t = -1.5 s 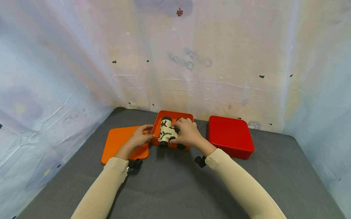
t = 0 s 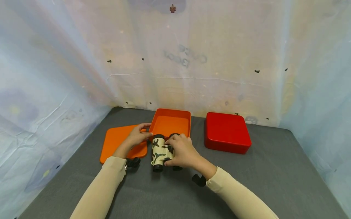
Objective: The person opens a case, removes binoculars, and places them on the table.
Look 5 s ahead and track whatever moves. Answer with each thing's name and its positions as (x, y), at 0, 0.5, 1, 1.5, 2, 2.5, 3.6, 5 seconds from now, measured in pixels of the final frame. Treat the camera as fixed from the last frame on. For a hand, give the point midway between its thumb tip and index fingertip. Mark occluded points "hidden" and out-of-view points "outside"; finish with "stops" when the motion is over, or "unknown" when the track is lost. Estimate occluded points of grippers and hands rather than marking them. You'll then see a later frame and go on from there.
camouflage binoculars: (166, 153) (167, 158) (166, 161) (166, 163) (166, 165) (165, 165) (162, 163) (161, 163)
right hand: (162, 155) (162, 160) (161, 164) (161, 167) (160, 168) (160, 169) (157, 167) (160, 163)

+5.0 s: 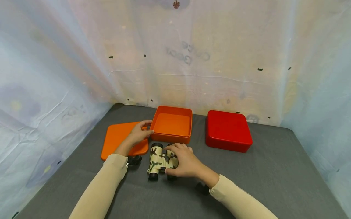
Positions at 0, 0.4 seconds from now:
right hand: (162, 161) (170, 159)

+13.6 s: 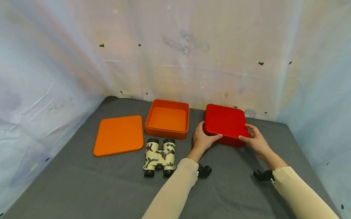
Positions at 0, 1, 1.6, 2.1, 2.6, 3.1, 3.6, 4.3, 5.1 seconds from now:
right hand: (241, 130) (238, 135) (239, 135) (241, 133) (241, 136) (244, 135) (246, 135) (248, 134) (245, 137)

